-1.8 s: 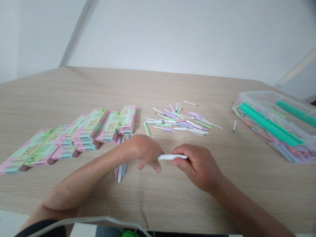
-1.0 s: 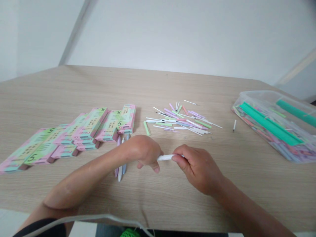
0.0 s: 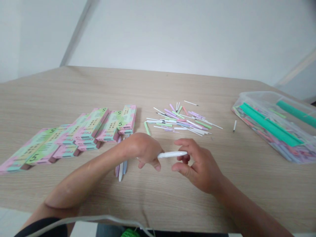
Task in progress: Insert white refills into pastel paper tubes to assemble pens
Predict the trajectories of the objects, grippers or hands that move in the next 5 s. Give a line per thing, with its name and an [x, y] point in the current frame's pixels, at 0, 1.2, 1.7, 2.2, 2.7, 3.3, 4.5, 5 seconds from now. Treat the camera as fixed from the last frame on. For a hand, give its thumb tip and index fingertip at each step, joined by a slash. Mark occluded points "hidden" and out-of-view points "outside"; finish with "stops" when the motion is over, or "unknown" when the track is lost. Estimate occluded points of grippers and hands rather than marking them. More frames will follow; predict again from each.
white tapered pen tube: [176, 154] [176, 153] [190, 143] [189, 138] [192, 128] [190, 115] [182, 143] [190, 136]
white pen refill: hidden hidden [171, 150] [176, 149] [191, 143] [182, 128] [184, 132] [184, 132]
right hand: [174, 164]/[176, 150] [180, 154]/[182, 157] [197, 141]/[191, 139] [195, 134]/[191, 134] [193, 124]/[190, 125] [194, 112]/[190, 110] [185, 141]/[183, 140] [193, 133]/[190, 133]

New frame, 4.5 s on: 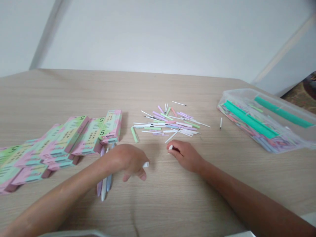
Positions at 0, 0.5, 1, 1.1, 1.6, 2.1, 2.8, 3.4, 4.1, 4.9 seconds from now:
white pen barrel: [146, 165] [146, 166] [144, 167] [144, 167] [145, 168] [145, 171] [144, 170] [145, 169] [145, 166] [143, 166]
white tapered pen tube: [171, 147] [178, 139] [182, 139] [182, 139] [180, 142] [169, 152] [177, 139] [166, 147] stops
left hand: [141, 179]/[147, 165] [139, 181]/[148, 166] [139, 177]/[149, 168] [140, 176]/[149, 168] [139, 178]/[147, 169] [140, 185]/[148, 170] [140, 184]/[147, 171] [139, 182]/[148, 170] [135, 184]/[147, 165] [134, 174]/[147, 165]
right hand: [173, 146]/[171, 145] [180, 137]/[177, 137] [185, 136]/[181, 135] [185, 136]/[182, 135] [179, 143]/[178, 143] [173, 153]/[170, 151] [174, 148]/[172, 147] [169, 150]/[168, 146] [172, 127]/[170, 125] [182, 122]/[184, 129]

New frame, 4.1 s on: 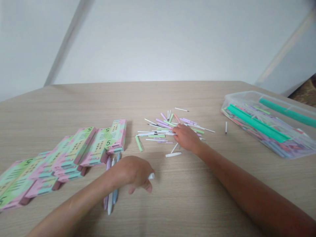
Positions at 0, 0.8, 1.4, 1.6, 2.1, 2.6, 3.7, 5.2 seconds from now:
white tapered pen tube: hidden [195, 133] [191, 134] [190, 135] [191, 127] [193, 153] [212, 136] [194, 141]
left hand: [142, 195]/[153, 175] [141, 185]/[153, 175] [144, 184]/[155, 175] [144, 184]/[155, 174] [143, 188]/[154, 176] [144, 191]/[154, 180] [145, 189]/[155, 180] [146, 186]/[155, 180]
right hand: [176, 134]/[174, 132] [186, 130]/[188, 136] [184, 131]/[185, 135] [184, 131]/[185, 135] [192, 131]/[190, 128] [202, 147]/[199, 149] [211, 141]/[205, 136] [193, 143]/[190, 144]

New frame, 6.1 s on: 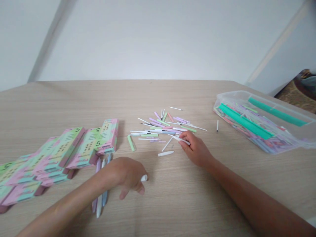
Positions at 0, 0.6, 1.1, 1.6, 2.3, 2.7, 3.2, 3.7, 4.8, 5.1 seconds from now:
white tapered pen tube: [181, 140] [178, 145] [182, 137] [186, 135] [186, 136] [188, 134] [188, 134] [187, 136] [152, 166] [152, 160]
left hand: [139, 193]/[145, 182] [138, 192]/[146, 182] [137, 188]/[147, 180] [135, 187]/[147, 181] [133, 188]/[147, 182] [136, 189]/[146, 182] [137, 186]/[147, 182] [139, 190]/[146, 182] unknown
right hand: [181, 143]/[181, 139] [183, 143]/[184, 144] [184, 139]/[184, 140] [186, 138]/[185, 137] [183, 142]/[183, 143] [189, 131]/[187, 129] [189, 132]/[189, 132] [188, 135]/[188, 131] [146, 172]/[147, 168] [150, 162]/[152, 160]

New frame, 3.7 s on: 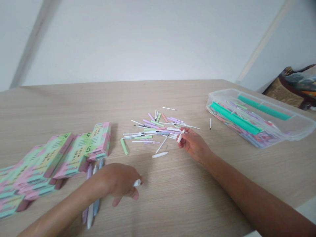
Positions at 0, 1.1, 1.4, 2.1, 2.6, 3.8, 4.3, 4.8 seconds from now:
white pen barrel: [137, 183] hidden hidden [134, 169] stops
white pen refill: [162, 144] [162, 144] [162, 144] [162, 144] hidden [159, 146] [169, 131] [159, 155]
white tapered pen tube: [180, 136] [144, 170] [144, 163] [150, 156] [155, 150] [134, 167] [132, 166] [135, 167]
right hand: [181, 135]/[180, 131] [138, 177]/[140, 173] [143, 165]/[145, 163] [148, 160]/[148, 155] [152, 149]/[149, 148] [167, 142]/[165, 143] [165, 138]/[164, 139] [153, 161]/[153, 162]

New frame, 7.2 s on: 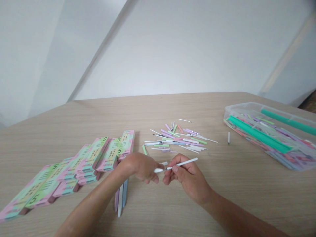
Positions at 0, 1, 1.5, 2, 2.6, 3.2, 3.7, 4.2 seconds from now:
white pen refill: [182, 163] [170, 164] [172, 163] [170, 171] [170, 166] [171, 160] [181, 151] [192, 147]
white tapered pen tube: [159, 170] [161, 170] [163, 170] [162, 170] [162, 171] [163, 164] [169, 158] [185, 149]
right hand: [175, 167]/[172, 168] [164, 167]/[163, 180] [166, 163]/[167, 179] [165, 168]/[167, 176] [163, 166]/[167, 181] [167, 162]/[168, 169] [177, 155]/[175, 157] [193, 148]/[193, 147]

